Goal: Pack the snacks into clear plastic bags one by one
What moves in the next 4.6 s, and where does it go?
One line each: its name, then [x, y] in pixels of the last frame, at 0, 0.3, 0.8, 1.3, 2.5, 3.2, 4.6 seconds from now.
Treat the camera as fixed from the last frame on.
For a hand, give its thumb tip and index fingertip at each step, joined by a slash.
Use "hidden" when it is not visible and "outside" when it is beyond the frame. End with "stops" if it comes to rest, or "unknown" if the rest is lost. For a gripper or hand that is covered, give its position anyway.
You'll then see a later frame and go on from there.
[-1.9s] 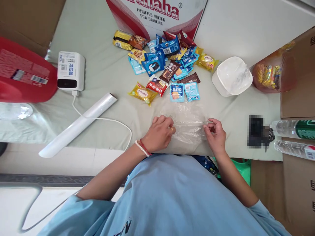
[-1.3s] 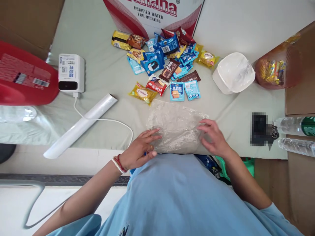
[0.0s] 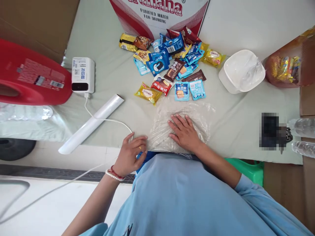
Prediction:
light blue snack packet: [197, 90] [197, 90] [197, 90] [204, 89] [181, 131] [181, 130] [180, 122]
light blue snack packet: [182, 91] [182, 91] [182, 91] [182, 91] [186, 137] [182, 132] [181, 124]
left hand: [146, 150]/[146, 153] [171, 133]/[172, 131] [176, 128]/[173, 113] [176, 127]/[173, 112] [171, 123]/[173, 112] [172, 124]/[173, 112] [169, 122]/[170, 110]
right hand: [171, 135]/[168, 122] [171, 135]/[167, 123] [202, 127]/[197, 122] [200, 88]/[204, 90] [189, 131]/[185, 131] [188, 136]/[180, 124] [180, 130]/[180, 114]

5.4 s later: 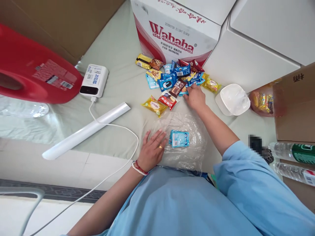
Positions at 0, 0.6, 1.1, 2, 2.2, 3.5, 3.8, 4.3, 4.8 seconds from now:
clear plastic bag: [177, 141] [177, 141] [180, 145] [183, 133] [181, 133] [185, 138] [190, 139] [188, 141] [174, 133]
light blue snack packet: [180, 138] [180, 138] [180, 138] [180, 138] [180, 138] [180, 138] [187, 138] [185, 140] [172, 132]
light blue snack packet: [179, 140] [179, 140] [179, 140] [179, 140] [179, 140] [180, 139] [188, 140] [186, 141] [172, 133]
light blue snack packet: [185, 90] [190, 130] [187, 140] [187, 140] [187, 140] [187, 138] [191, 138] [190, 142] [174, 132]
left hand: [162, 146]/[170, 139] [152, 163]/[162, 156] [155, 165]/[163, 161] [156, 126]/[156, 120] [178, 142]/[185, 139] [169, 137]/[167, 137] [184, 138]/[187, 138] [186, 143]/[186, 137] [180, 145]/[181, 145]
right hand: [185, 94]/[186, 91] [198, 133]/[199, 132] [192, 166]/[192, 155] [197, 129]/[196, 130] [199, 128]/[197, 123] [186, 150]/[178, 145] [191, 146]/[184, 143] [196, 140]/[196, 142] [179, 136]/[176, 136]

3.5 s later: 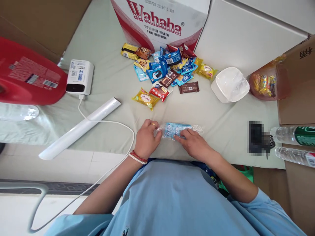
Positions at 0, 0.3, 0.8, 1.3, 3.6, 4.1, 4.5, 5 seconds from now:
clear plastic bag: [177, 130] [183, 130] [181, 132] [167, 125] [264, 83] stops
light blue snack packet: [175, 130] [182, 130] [180, 132] [166, 124] [264, 83] stops
light blue snack packet: [175, 131] [182, 131] [180, 133] [166, 125] [264, 83] stops
light blue snack packet: [181, 130] [185, 129] [184, 133] [168, 124] [264, 83] stops
clear plastic bag: hidden hidden hidden hidden hidden [234, 85] [230, 104] [179, 131]
crumpled clear plastic bag: hidden hidden hidden hidden hidden hidden [232, 103] [181, 129]
left hand: [163, 129]/[161, 130] [179, 130]/[183, 130] [181, 134]/[181, 129] [175, 137]/[177, 137] [155, 138]/[159, 133] [156, 139]/[159, 133] [166, 138]/[168, 133] [176, 132]/[175, 128]
right hand: [183, 142]/[174, 138] [187, 137]/[179, 135] [191, 131]/[191, 133] [173, 128]/[170, 129] [285, 73]/[281, 71] [239, 84]/[244, 84] [228, 109]/[232, 106] [193, 132]/[194, 131]

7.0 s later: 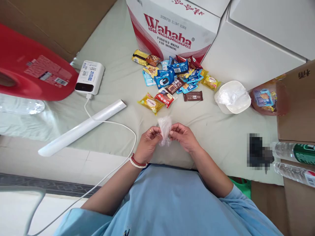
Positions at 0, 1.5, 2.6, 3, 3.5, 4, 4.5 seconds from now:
clear plastic bag: [165, 130] [177, 138] [171, 134] [168, 134] [175, 130] [181, 127] [180, 125]
left hand: [164, 133]/[162, 133] [168, 142]/[163, 145] [151, 123]/[149, 128] [158, 127]/[155, 129] [159, 127]/[154, 127] [162, 129]/[155, 132] [158, 117]/[154, 125]
right hand: [168, 133]/[169, 130] [189, 130]/[182, 127] [192, 135]/[193, 136] [179, 131]/[181, 123] [202, 122]/[202, 123] [211, 121]/[212, 122] [208, 121]/[209, 122]

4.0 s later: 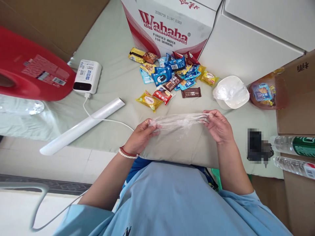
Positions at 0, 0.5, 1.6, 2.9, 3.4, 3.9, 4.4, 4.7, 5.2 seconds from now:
clear plastic bag: [179, 123] [178, 121] [183, 115] [182, 136] stops
dark brown snack bar: [191, 92] [191, 92] [191, 92] [191, 92] [190, 93] [181, 81] [182, 80] [182, 129] [176, 132]
brown cocoa snack bar: [173, 83] [173, 83] [173, 83] [173, 83] [173, 83] [173, 83] [176, 83] [180, 136] [175, 134]
left hand: [159, 125]/[153, 128] [156, 113]/[152, 121] [158, 105]/[157, 113] [167, 135]/[164, 120] [166, 138]/[163, 123] stops
right hand: [208, 115]/[209, 116] [206, 116]/[207, 117] [191, 122]/[187, 116] [221, 172]/[212, 172] [191, 102]/[190, 87] [183, 88]/[182, 79] [182, 90]/[182, 85] [185, 137]/[181, 134] [177, 142]/[178, 126]

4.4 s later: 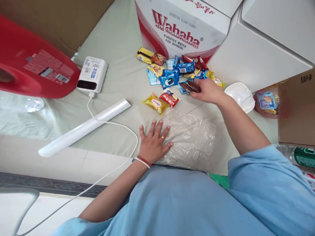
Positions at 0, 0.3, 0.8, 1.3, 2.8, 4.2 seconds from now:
dark brown snack bar: [192, 86] [190, 135] [183, 138] [183, 137] [189, 140] [188, 141]
brown cocoa snack bar: [187, 88] [188, 142] [182, 139] [183, 139] [189, 141] [188, 143]
left hand: [172, 143]/[170, 127] [172, 143]/[170, 127] [172, 144]/[169, 127] [172, 144]/[169, 127] [172, 131]/[174, 125] [176, 139]/[176, 139]
right hand: [191, 96]/[191, 90] [192, 143]/[188, 140] [183, 147]/[184, 131] [187, 143]/[184, 134] [203, 123]/[202, 114] [194, 145]/[184, 143]

